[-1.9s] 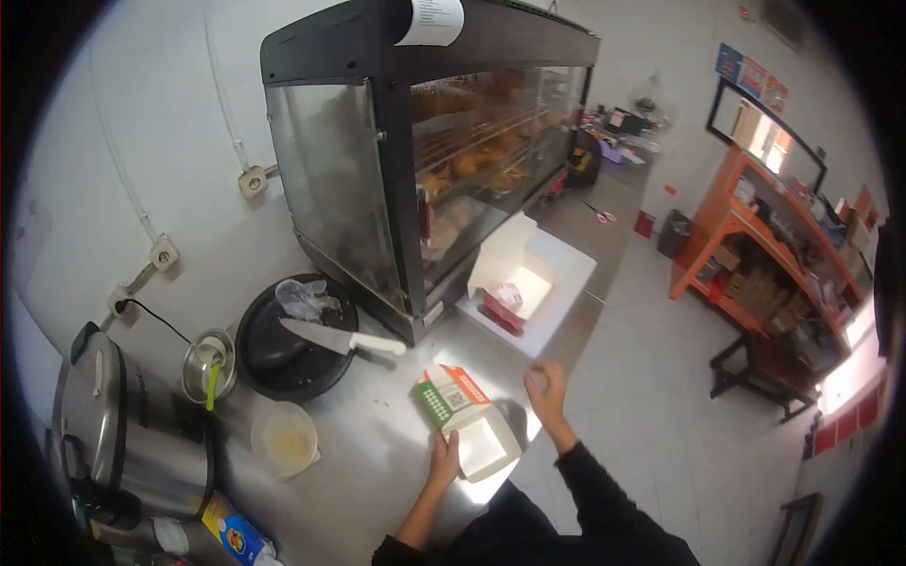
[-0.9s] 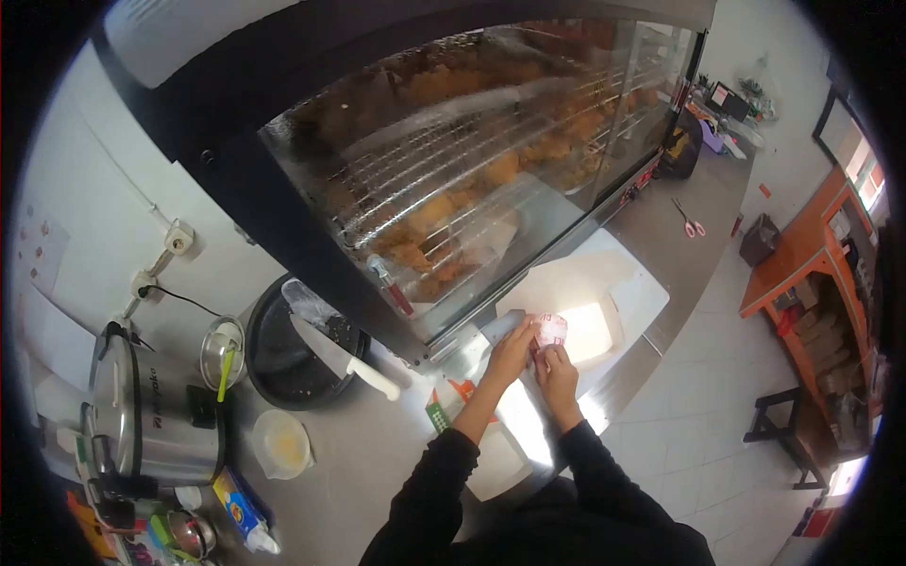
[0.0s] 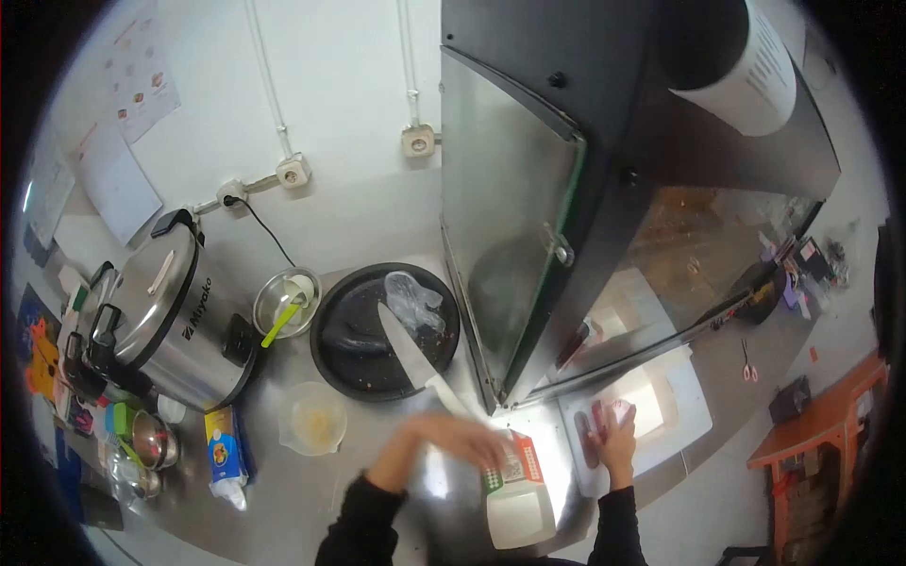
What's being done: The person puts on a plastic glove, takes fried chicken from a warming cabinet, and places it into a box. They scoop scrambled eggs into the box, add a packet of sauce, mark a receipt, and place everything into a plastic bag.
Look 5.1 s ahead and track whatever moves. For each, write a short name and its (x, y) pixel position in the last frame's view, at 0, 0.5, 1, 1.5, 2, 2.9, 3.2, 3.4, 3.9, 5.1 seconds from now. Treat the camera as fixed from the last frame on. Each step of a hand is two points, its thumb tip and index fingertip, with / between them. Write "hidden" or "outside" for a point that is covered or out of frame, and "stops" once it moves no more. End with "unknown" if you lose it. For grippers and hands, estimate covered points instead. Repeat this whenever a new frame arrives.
small green and orange carton: (515, 491) (515, 491) (515, 491) (515, 491) (515, 491) (515, 491) (515, 491) (515, 491) (515, 491) (731, 368)
clear plastic glove: (412, 301) (414, 297) (409, 437) (466, 476) (509, 504) (710, 401) (727, 416) (703, 421) (661, 427) (735, 427)
white paper receipt: (747, 78) (747, 78) (747, 78) (747, 78) (747, 78) (747, 78) (747, 78) (747, 78) (747, 78) (707, 44)
left hand: (482, 474)/(517, 456) (392, 275)/(388, 283) (457, 495)/(468, 487) (478, 534)/(480, 527) (544, 552)/(552, 546) (718, 473)/(722, 468) (704, 414)/(701, 389) (666, 426)/(660, 414) (656, 511)/(656, 486) unknown
right hand: (593, 436)/(613, 413) (598, 426)/(608, 420) (404, 470)/(405, 457) (461, 490)/(463, 446) (555, 466)/(503, 464) (778, 388)/(747, 345) (779, 398)/(739, 354) (765, 397)/(731, 360) (693, 391)/(677, 369) (738, 410)/(741, 407)

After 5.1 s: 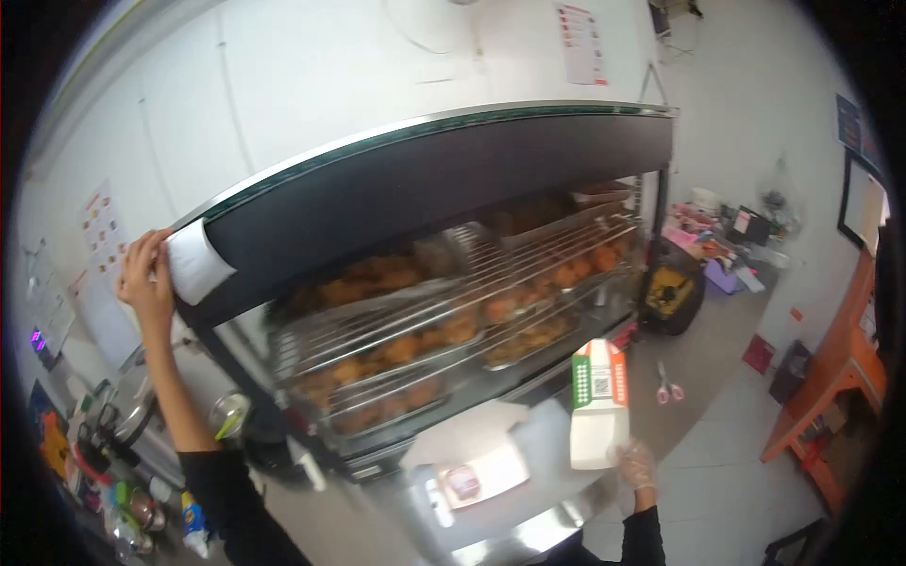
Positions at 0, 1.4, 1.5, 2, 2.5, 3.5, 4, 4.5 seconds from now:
small green and orange carton: (600, 406) (604, 425) stops
clear plastic glove: (636, 464) (644, 284) (633, 291) (608, 290) (654, 220) (675, 208) (649, 199) (680, 199)
white paper receipt: (195, 262) (513, 145) (514, 147) (507, 152) (505, 151) stops
sliding glass door with red handle: (559, 283) (578, 269) (558, 282) (491, 304) stops
metal tray of fried chicken: (602, 191) (602, 191) (602, 191) (602, 191) (619, 201) (624, 214) (628, 217) (631, 208)
golden fried chicken strips: hidden hidden hidden hidden hidden (619, 200) (616, 208) (647, 179)
left hand: (160, 248)/(155, 231) (489, 154)/(480, 120) (494, 159)/(482, 121) (481, 179)/(479, 123) (480, 182)/(476, 121) (626, 244)/(632, 234) (630, 238)/(636, 230) (628, 231)/(631, 223)
right hand: (616, 449)/(628, 442) (629, 262)/(636, 255) (618, 270)/(621, 263) (582, 284)/(581, 275) (636, 210)/(635, 206) (650, 203)/(647, 189) (629, 214)/(619, 202) (654, 184)/(650, 179)

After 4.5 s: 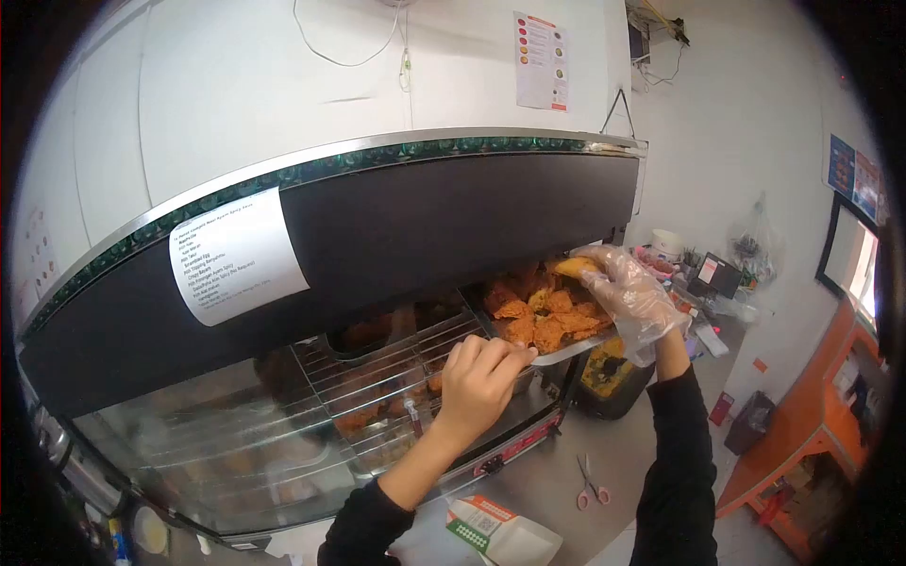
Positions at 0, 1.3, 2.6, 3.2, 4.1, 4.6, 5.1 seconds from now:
clear plastic glove: (630, 297) (555, 288) (577, 293) (616, 286) (591, 323) (575, 351) (438, 554)
metal tray of fried chicken: (545, 307) (532, 320) (541, 317) (548, 295) (524, 291) (510, 261) (510, 261)
golden fried chicken strips: (576, 266) hidden hidden (550, 279) (606, 278) (574, 303) (400, 541)
left hand: (523, 361)/(529, 351) (521, 364)/(532, 351) (520, 362)/(527, 353) (507, 331)/(514, 319) (505, 320)/(506, 314) (509, 356)/(506, 326) outside
right hand: (589, 273)/(585, 259) (527, 291)/(508, 274) (550, 298)/(510, 285) (572, 296)/(563, 277) (608, 281)/(633, 285) (579, 307)/(606, 305) (408, 553)/(414, 530)

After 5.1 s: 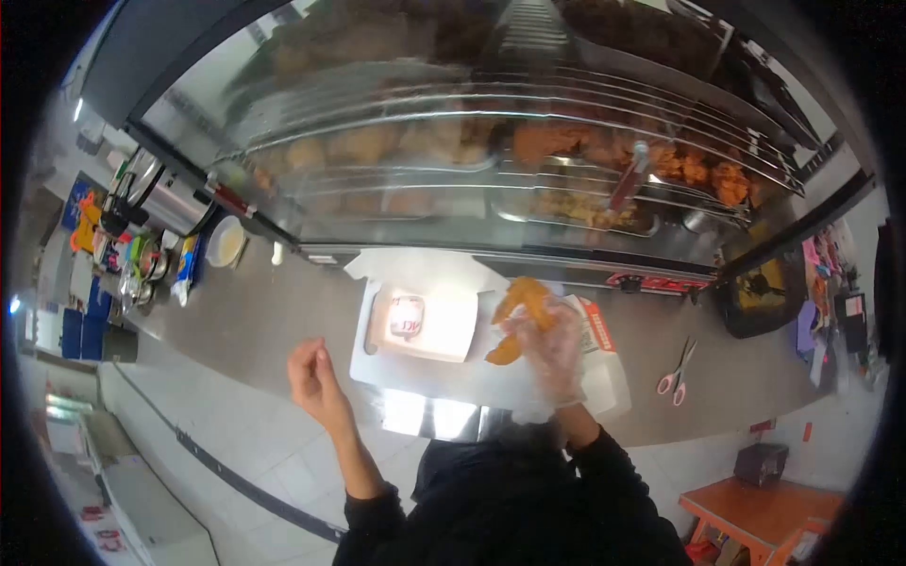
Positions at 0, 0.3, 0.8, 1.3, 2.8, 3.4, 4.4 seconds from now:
clear plastic glove: (549, 354) (572, 364) (639, 399) (656, 339) (666, 190) (655, 190) (614, 127)
golden fried chicken strips: (518, 314) (542, 331) (595, 383) stops
left hand: (323, 352)/(324, 345) (361, 373)/(363, 366) (439, 333)/(445, 326) (299, 340)/(230, 344) (372, 309)/(340, 290) (369, 307)/(352, 290) (379, 305)/(368, 291)
right hand: (518, 334)/(542, 310) (542, 345)/(557, 324) (622, 383)/(626, 359) (637, 309)/(658, 277) (642, 150)/(660, 146) (638, 155)/(641, 156) (580, 142)/(577, 118)

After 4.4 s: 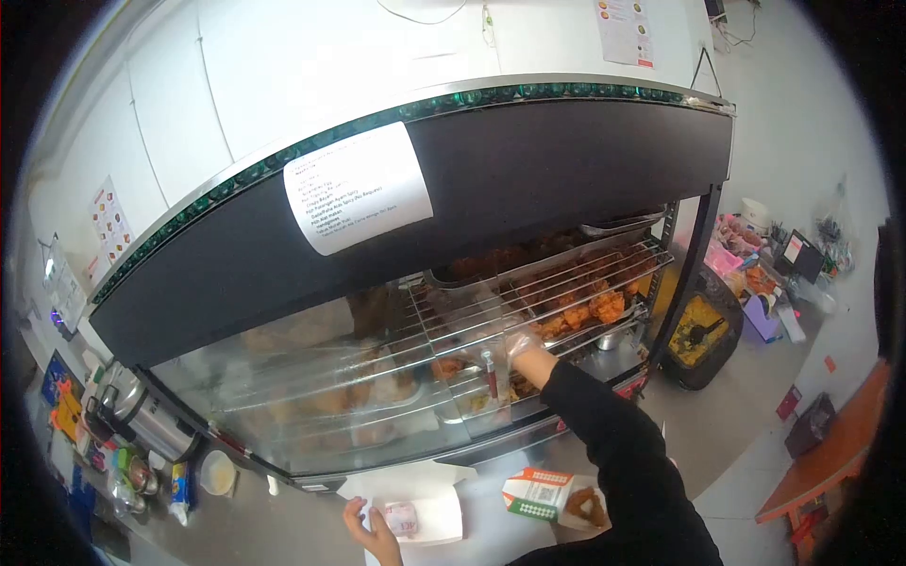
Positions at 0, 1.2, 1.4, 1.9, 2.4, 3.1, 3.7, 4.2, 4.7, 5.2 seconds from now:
clear plastic glove: (495, 328) (553, 344) (568, 345) (579, 453) (467, 517) (559, 400) (666, 352) (528, 456) (302, 498) (267, 476)
sliding glass door with red handle: (399, 372) (399, 372) (399, 372) (399, 372) (399, 372) (449, 355) (565, 301) (562, 336) stops
spicy fried chicken piece: hidden (509, 346) (517, 346) (549, 409) (432, 511) stops
left hand: (374, 513)/(362, 504) (385, 502)/(380, 496) (390, 500)/(385, 492) (384, 510)/(378, 504) (350, 555)/(345, 550) (400, 536)/(391, 525) (367, 550)/(356, 541) (440, 558)/(392, 512) (270, 508)/(244, 497) (228, 411)/(215, 418)
right hand: (475, 352)/(468, 335) (510, 353)/(496, 346) (533, 353)/(510, 343) (567, 417)/(549, 402) (430, 522)/(423, 507) (520, 382)/(520, 378) (657, 327)/(657, 319) (508, 450)/(557, 411) (276, 507)/(299, 482) (356, 303)/(444, 238)

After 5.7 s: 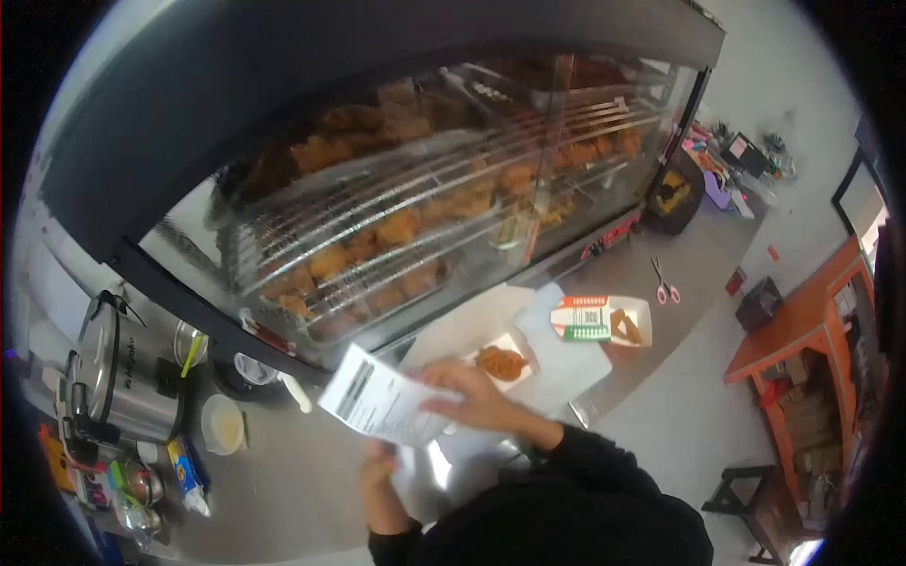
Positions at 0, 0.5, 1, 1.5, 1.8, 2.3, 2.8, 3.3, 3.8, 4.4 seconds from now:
small green and orange carton: (602, 320) (604, 320) (647, 287) (718, 228) (716, 202) stops
red and white meal box: (486, 358) (482, 368) (526, 356) (673, 269) (700, 248) (741, 206) stops
paper-wrapped rice ball: (462, 380) (460, 380) (513, 370) (672, 272) (699, 247) hidden hidden hidden (725, 219) (725, 219)
white paper receipt: (385, 399) (441, 369) (646, 331) (706, 234) (712, 218) (759, 185) (757, 187) (754, 192) (765, 189) (766, 167)
golden fried chicken strips: (626, 327) (625, 325) (660, 301) (722, 249) (718, 223) (714, 211) stops
spicy fried chicken piece: (501, 362) (500, 363) (558, 335) (699, 261) (717, 237) stops
small packet of greens: hidden hidden hidden hidden hidden hidden hidden (729, 184) (718, 217) (718, 217)
left hand: (384, 433)/(377, 386) (442, 380)/(423, 370) (486, 374)/(478, 395) (666, 260)/(653, 279) (696, 239)/(689, 253) (753, 193)/(740, 193) (771, 177)/(754, 173) (772, 183)/(756, 176) (757, 208)/(741, 208) (744, 206)/(728, 207)
right hand: (422, 414)/(423, 378) (636, 358)/(645, 305) (678, 317)/(684, 280) (724, 254)/(734, 238) (720, 227)/(729, 211) (702, 143)/(700, 142) (662, 143)/(658, 137) (738, 180)/(728, 171) (713, 162)/(706, 157) (680, 158)/(668, 172)

